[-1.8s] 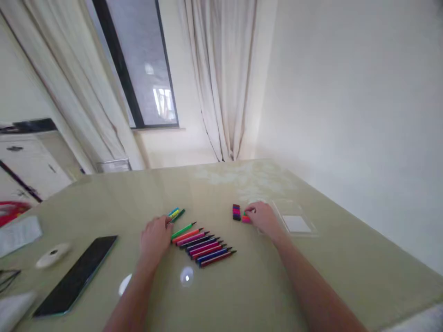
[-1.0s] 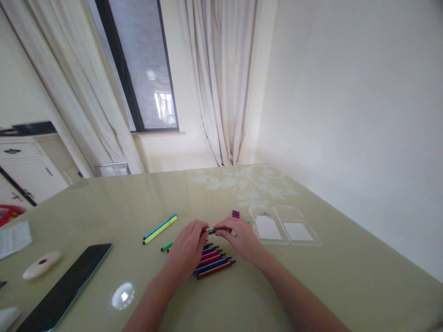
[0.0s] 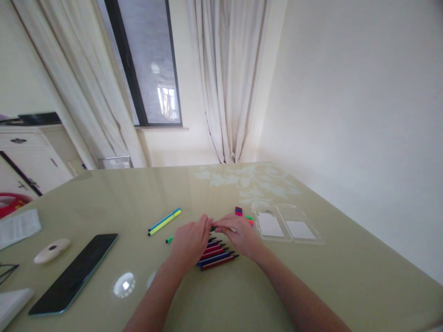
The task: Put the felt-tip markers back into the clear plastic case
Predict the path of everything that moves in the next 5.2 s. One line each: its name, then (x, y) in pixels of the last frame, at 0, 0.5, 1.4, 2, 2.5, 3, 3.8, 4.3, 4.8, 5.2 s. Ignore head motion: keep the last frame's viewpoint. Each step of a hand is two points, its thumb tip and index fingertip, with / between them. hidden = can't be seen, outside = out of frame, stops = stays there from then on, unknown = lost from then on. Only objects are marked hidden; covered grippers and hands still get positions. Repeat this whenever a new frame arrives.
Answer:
dark green marker: (212, 228) (180, 222) (189, 230) (181, 233) stops
yellow marker: (165, 222) (165, 222) (165, 222) (170, 220) (170, 220) (208, 217) (181, 219) (178, 224) (180, 227) (179, 229)
dark green marker cap: (237, 210) (245, 204) (246, 212) (247, 214) stops
yellow marker cap: (178, 212) (178, 212) (178, 212) (177, 215) (176, 216) (215, 214) (243, 203) (247, 210) stops
left hand: (209, 222)/(205, 228) (182, 221)/(185, 223) (187, 224)/(187, 225) (164, 222)/(164, 222) (163, 223)/(163, 224) (200, 220)/(202, 221) (194, 214)/(183, 224) (176, 220)/(177, 223) (178, 221)/(180, 225) (179, 222)/(180, 229)
right hand: (216, 226)/(209, 229) (246, 206)/(243, 204) (249, 211)/(247, 213) (252, 213)/(249, 215) (254, 214)/(250, 216) (226, 218)/(224, 207) (245, 203)/(242, 204) (250, 208)/(249, 211) stops

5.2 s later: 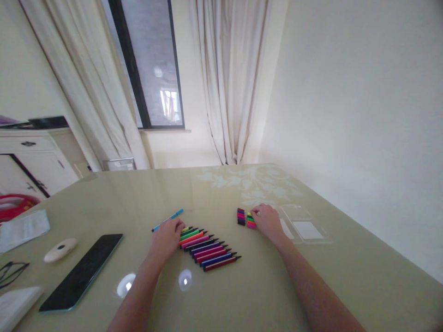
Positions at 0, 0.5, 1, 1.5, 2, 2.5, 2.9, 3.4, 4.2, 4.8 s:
light blue marker: (170, 219) (172, 218) (219, 225) (175, 215) (177, 227) (179, 226) (168, 233) stops
light blue marker cap: (180, 212) (181, 211) (223, 225) (261, 204) (256, 205) (251, 206) (250, 210) (250, 211) (245, 211) (245, 211)
clear plastic case: (293, 224) (293, 224) (293, 224) (293, 224) (293, 224) (293, 224) (293, 224) (293, 224) (296, 225) (284, 226)
left hand: (182, 223)/(183, 230) (164, 220)/(163, 223) (219, 231)/(217, 226) (180, 215)/(174, 218) (171, 223)/(174, 226) (174, 225)/(178, 225) (191, 219)/(190, 217) (231, 260)/(224, 222) (231, 249)/(220, 216) (230, 244)/(219, 219)
right hand: (253, 211)/(252, 216) (246, 209)/(244, 212) (221, 227)/(216, 225) (252, 200)/(255, 203) (255, 203)/(250, 202) (254, 207)/(249, 207) (253, 210)/(249, 211) (254, 210)/(250, 210) (269, 207)/(267, 207) (254, 210)/(251, 211)

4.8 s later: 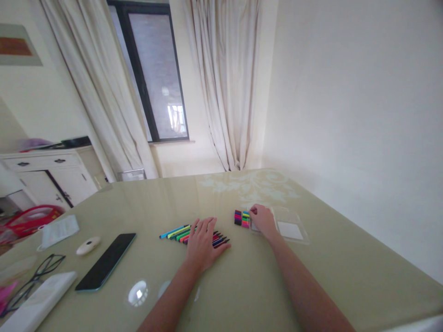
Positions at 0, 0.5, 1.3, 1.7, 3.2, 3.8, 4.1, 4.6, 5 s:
brown marker: (221, 243) (221, 243) (221, 243) (221, 243) (218, 232) (216, 230) (217, 229) (230, 263) (230, 267)
brown marker cap: hidden hidden hidden hidden (233, 215) (227, 227) (226, 230) (245, 262) (246, 265)
left hand: (228, 243)/(218, 220) (229, 245)/(219, 226) (224, 253)/(220, 247) (224, 254)/(220, 249) (219, 242)/(219, 244) (215, 237)/(218, 237) (216, 237)/(220, 239) (232, 269)/(235, 270) (235, 275)/(234, 270)
right hand: (252, 212)/(250, 213) (249, 215)/(247, 214) (241, 215)/(236, 211) (232, 211)/(229, 210) (234, 217)/(233, 216) (229, 228)/(227, 227) (227, 230)/(226, 230) (230, 213)/(229, 213) (226, 211)/(225, 212)

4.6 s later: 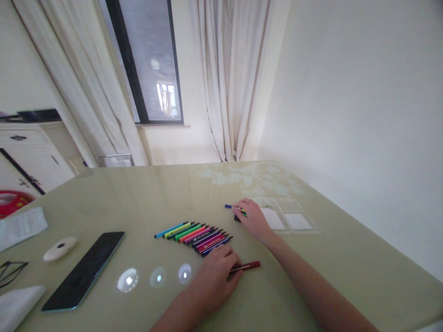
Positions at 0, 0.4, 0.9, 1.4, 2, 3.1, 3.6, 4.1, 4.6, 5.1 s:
dark blue marker: (217, 246) (217, 246) (223, 247) (223, 235) (227, 236) (235, 266) stops
red marker: (213, 243) (213, 243) hidden hidden hidden (216, 242) (217, 231) (219, 229) (220, 230) (227, 233)
dark blue marker cap: (228, 207) (227, 205) (243, 217) (243, 222) (237, 231) (251, 260) stops
red marker cap: (238, 210) (238, 210) (238, 210) (238, 210) (238, 210) (234, 208) (230, 197) (243, 219) (241, 223) (238, 228)
left hand: (239, 270)/(241, 272) (242, 277)/(241, 272) (221, 246)/(219, 248) (221, 235)/(221, 237) (224, 238)/(225, 240) (214, 242)/(212, 246) (217, 231)/(215, 233) (218, 230)/(222, 228) (219, 233)/(223, 230) (222, 238)/(226, 233)
right hand: (234, 208)/(232, 208) (228, 206)/(227, 207) (242, 221)/(240, 217) (242, 224)/(240, 221) (235, 234)/(234, 232) (234, 204)/(235, 209) (228, 199)/(228, 201) (243, 219)/(241, 216) (240, 224)/(238, 222) (235, 231)/(233, 230)

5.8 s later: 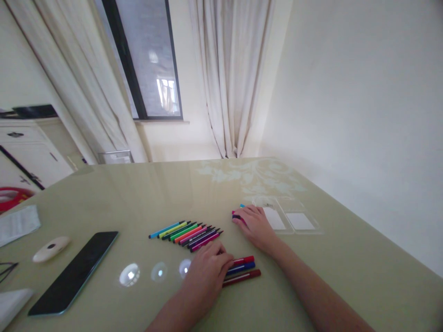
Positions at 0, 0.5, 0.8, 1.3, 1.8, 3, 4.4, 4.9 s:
magenta marker: (206, 241) (211, 238) (214, 234) (217, 232) (224, 236) (229, 260) stops
black marker: (203, 238) hidden hidden hidden hidden (205, 235) (219, 235) (233, 247)
magenta marker cap: (235, 213) (234, 210) (235, 217) (233, 224) (232, 232) (245, 253) stops
black marker cap: hidden hidden hidden hidden hidden (235, 226) (231, 230) (241, 244)
left hand: (231, 260)/(236, 266) (206, 240)/(208, 239) (210, 235)/(211, 237) (216, 233)/(217, 235) (223, 239)/(225, 241) (196, 232)/(196, 234) (215, 236)/(219, 236) (225, 251)/(227, 251)
right hand: (234, 219)/(232, 216) (233, 215)/(231, 215) (235, 217)/(235, 216) (233, 225)/(231, 224) (233, 224)/(231, 230) (237, 226)/(235, 226) (233, 227)/(230, 228) (241, 214)/(237, 212)

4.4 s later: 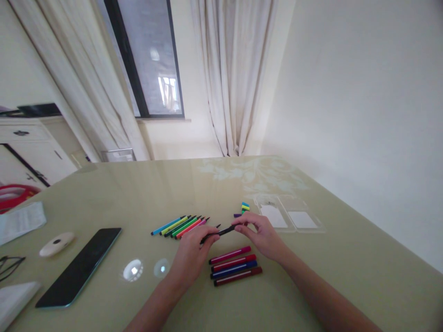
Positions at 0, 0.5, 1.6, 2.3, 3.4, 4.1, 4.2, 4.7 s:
black marker: (221, 232) (237, 244) (232, 247) stops
purple marker: (209, 229) (209, 229) (220, 228) (224, 235) (227, 254) stops
pink marker: (193, 228) (193, 228) (193, 228) (193, 228) (216, 230) (223, 233) (225, 232) (225, 240)
black marker cap: (233, 228) (243, 241) stops
purple marker cap: (237, 215) (237, 215) (232, 222) (235, 229) (242, 246) stops
pink marker cap: hidden (245, 220) hidden hidden (242, 220) (233, 229) (234, 228) (236, 238)
left hand: (217, 234)/(221, 233) (227, 248)/(229, 249) (212, 231)/(214, 233) (219, 236)/(220, 237) (215, 230)/(214, 234) (221, 234)/(222, 236) (221, 234)/(222, 236) (223, 239)/(223, 241)
right hand: (235, 225)/(232, 225) (243, 211)/(239, 210) (234, 222)/(229, 223) (243, 214)/(239, 213) (241, 220)/(243, 223) (234, 228)/(233, 230) (234, 228)/(233, 231) (245, 208)/(241, 207)

